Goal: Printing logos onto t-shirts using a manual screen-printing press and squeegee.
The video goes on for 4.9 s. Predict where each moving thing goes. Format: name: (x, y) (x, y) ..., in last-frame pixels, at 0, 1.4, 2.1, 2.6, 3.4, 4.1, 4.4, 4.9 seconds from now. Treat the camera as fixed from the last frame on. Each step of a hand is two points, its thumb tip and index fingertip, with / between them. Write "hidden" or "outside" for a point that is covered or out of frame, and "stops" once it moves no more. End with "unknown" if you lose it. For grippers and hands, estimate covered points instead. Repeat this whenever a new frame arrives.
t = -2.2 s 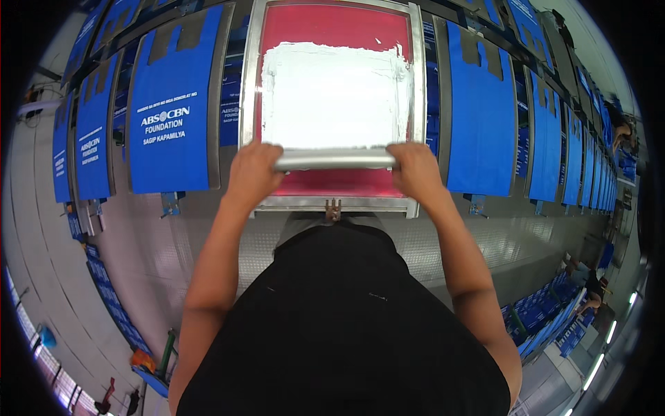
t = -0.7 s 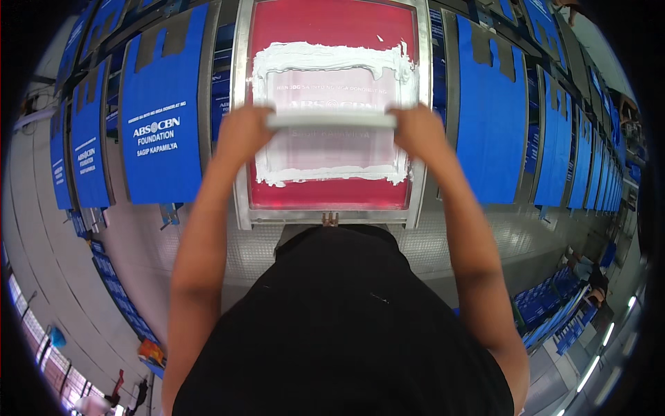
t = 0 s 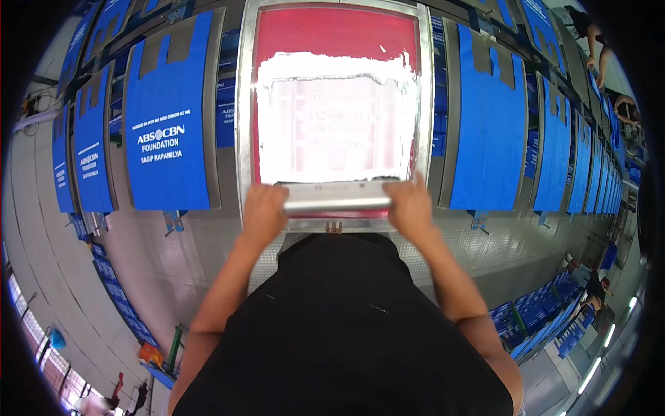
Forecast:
metal screen-printing frame with red mesh: (337, 110) (334, 122) (330, 114) (340, 120) (466, 132) (465, 139) (463, 134) (462, 133)
aluminium-handled squeegee: (336, 198) (322, 62) (399, 120) (431, 123) (527, 150) (528, 151) (528, 149) (527, 146)
left hand: (278, 204)/(282, 187) (340, 243)/(340, 257) (335, 234)/(326, 243) (241, 169)/(233, 162) (418, 171)/(402, 157) (417, 160)/(396, 150) (419, 163)/(396, 151) (430, 165)/(410, 152)
right hand: (399, 202)/(387, 187) (376, 70)/(358, 54) (418, 161)/(417, 146) (438, 144)/(432, 135) (531, 169)/(525, 159) stops

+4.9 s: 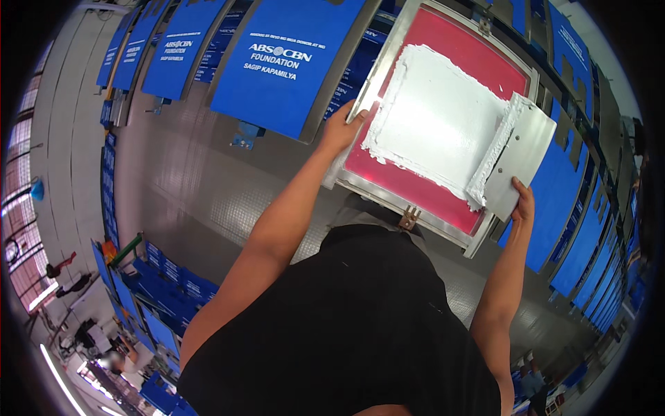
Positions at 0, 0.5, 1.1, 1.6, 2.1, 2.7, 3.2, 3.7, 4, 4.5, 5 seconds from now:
metal screen-printing frame with red mesh: (439, 120) (446, 116) (443, 113) (453, 117) stops
aluminium-handled squeegee: (514, 156) (518, 158) (485, 110) (467, 82) (429, 190) (460, 97) (447, 133) (437, 166) (456, 110) (467, 93) (464, 98)
left hand: (367, 113)/(357, 103) (368, 112)/(361, 100) (397, 231)/(391, 226) (443, 82)/(449, 59) (376, 177)/(390, 161) (421, 83)/(423, 70) (400, 117)/(408, 105) (390, 150)/(401, 140) (418, 94)/(415, 80) (432, 81)/(430, 70) (427, 83)/(428, 69)
right hand: (514, 178)/(512, 169) (516, 179)/(512, 171) (503, 148)/(509, 131) (501, 103)/(498, 87) (474, 219)/(473, 202) (498, 130)/(495, 115) (486, 165)/(482, 153) (475, 197)/(474, 179) (497, 148)/(492, 133) (503, 130)/(499, 115) (501, 134)/(496, 117)

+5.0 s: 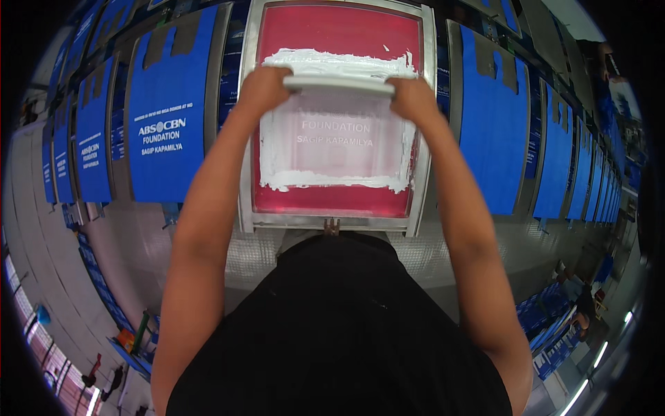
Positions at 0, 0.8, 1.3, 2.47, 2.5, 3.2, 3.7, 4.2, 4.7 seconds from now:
metal screen-printing frame with red mesh: (337, 109) (330, 111) (337, 116) (411, 126) (427, 126) (484, 146) (482, 149) (483, 143) (488, 140)
aluminium-handled squeegee: (339, 84) (320, 46) (336, 207) (486, 139) (502, 146) (533, 155) (534, 153) (535, 152) (489, 128)
left hand: (293, 91)/(289, 77) (338, 242)/(336, 251) (338, 238)/(337, 251) (300, 165)/(287, 152) (320, 165)/(305, 152) (429, 165)/(409, 156) (439, 156)/(418, 144) (419, 155)/(400, 143) (475, 158)/(472, 140)
right hand: (397, 100)/(386, 84) (371, 52)/(355, 35) (368, 214)/(355, 197) (492, 162)/(485, 150) (506, 167)/(498, 155) (536, 169)/(530, 160) (536, 165)/(528, 157) (537, 165)/(533, 155) (501, 136)/(498, 124)

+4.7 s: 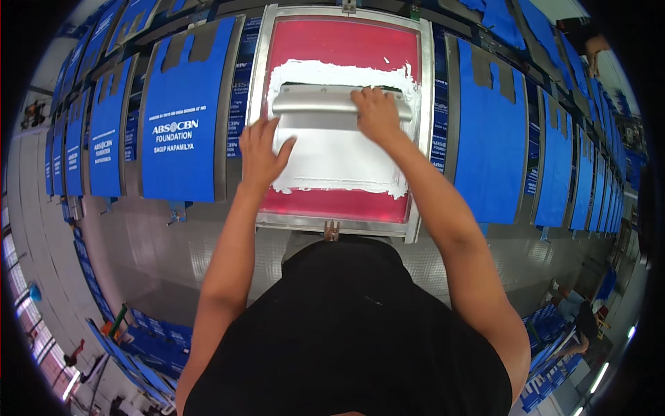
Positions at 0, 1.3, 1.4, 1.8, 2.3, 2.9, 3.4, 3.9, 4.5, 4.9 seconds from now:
aluminium-handled squeegee: (341, 103) (340, 86) (335, 110) (338, 104) (340, 123) (341, 99) (341, 140) (339, 51) (335, 76) (341, 196)
left hand: (291, 139)/(277, 118) (297, 94)/(295, 81) (290, 120)/(287, 104) (295, 110)/(294, 101) (290, 127)/(293, 119) (296, 105)/(296, 94) (291, 145)/(295, 134) (294, 140)/(283, 132) (340, 243)/(337, 256) (340, 233)/(334, 247)
right hand: (364, 110)/(355, 95) (391, 96)/(383, 88) (390, 123)/(382, 113) (390, 118)/(381, 105) (392, 137)/(382, 123) (391, 114)/(385, 103) (390, 152)/(383, 143) (404, 62)/(391, 49) (379, 85)/(364, 70) (368, 207)/(359, 188)

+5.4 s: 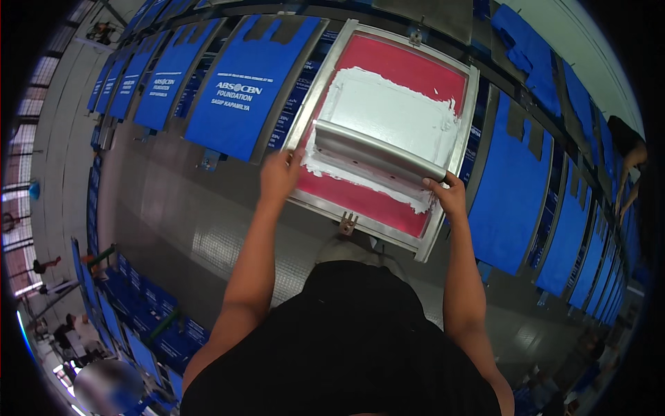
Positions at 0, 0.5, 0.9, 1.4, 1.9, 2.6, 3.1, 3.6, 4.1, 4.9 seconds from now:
metal screen-printing frame with red mesh: (382, 131) (377, 134) (400, 151) (400, 149) (400, 150) (406, 147) stops
aluminium-handled squeegee: (378, 156) (375, 162) (400, 175) (402, 165) (399, 175) (406, 133) (389, 197) (411, 130) (402, 163) (406, 145)
left hand: (304, 153)/(295, 157) (288, 147)/(284, 142) (328, 156)/(324, 150) (328, 145)/(321, 139) (332, 153)/(323, 143) (372, 129)/(377, 122) (355, 190)/(358, 183) (382, 123)/(381, 116) (365, 154)/(370, 148) (378, 138)/(374, 128)
right hand: (427, 182)/(431, 174) (424, 182)/(428, 174) (438, 196)/(442, 189) (441, 184)/(445, 177) (437, 192)/(442, 184) (437, 155)/(434, 145) (424, 217)/(422, 208) (443, 148)/(439, 139) (434, 183)/(430, 172) (442, 165)/(436, 154)

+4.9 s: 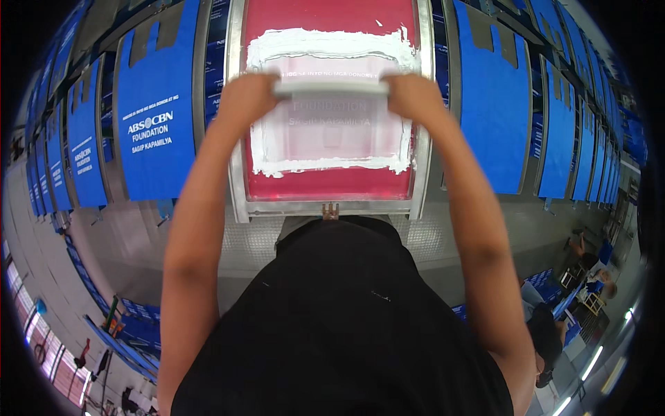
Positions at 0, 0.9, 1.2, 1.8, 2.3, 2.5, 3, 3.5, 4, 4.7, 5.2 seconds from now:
aluminium-handled squeegee: (331, 88) (336, 105) (324, 28) (316, 27) (337, 168) (336, 178) (341, 124) (345, 129) stops
left hand: (285, 97)/(275, 84) (283, 112)/(283, 101) (276, 44)/(257, 28) (338, 223)/(336, 231) (340, 224)/(339, 237) (336, 217)/(335, 231) (236, 156)/(224, 156) (237, 155)/(231, 145) (238, 154)/(229, 144) (242, 148)/(234, 140) (236, 148)/(228, 141)
right hand: (398, 99)/(384, 85) (393, 116)/(388, 109) (403, 37)/(385, 23) (367, 30)/(352, 14) (371, 180)/(357, 162) (367, 186)/(360, 170) (408, 139)/(410, 128) (412, 141)/(412, 127) (412, 137)/(416, 122) (411, 139)/(414, 122) (409, 144)/(411, 125)

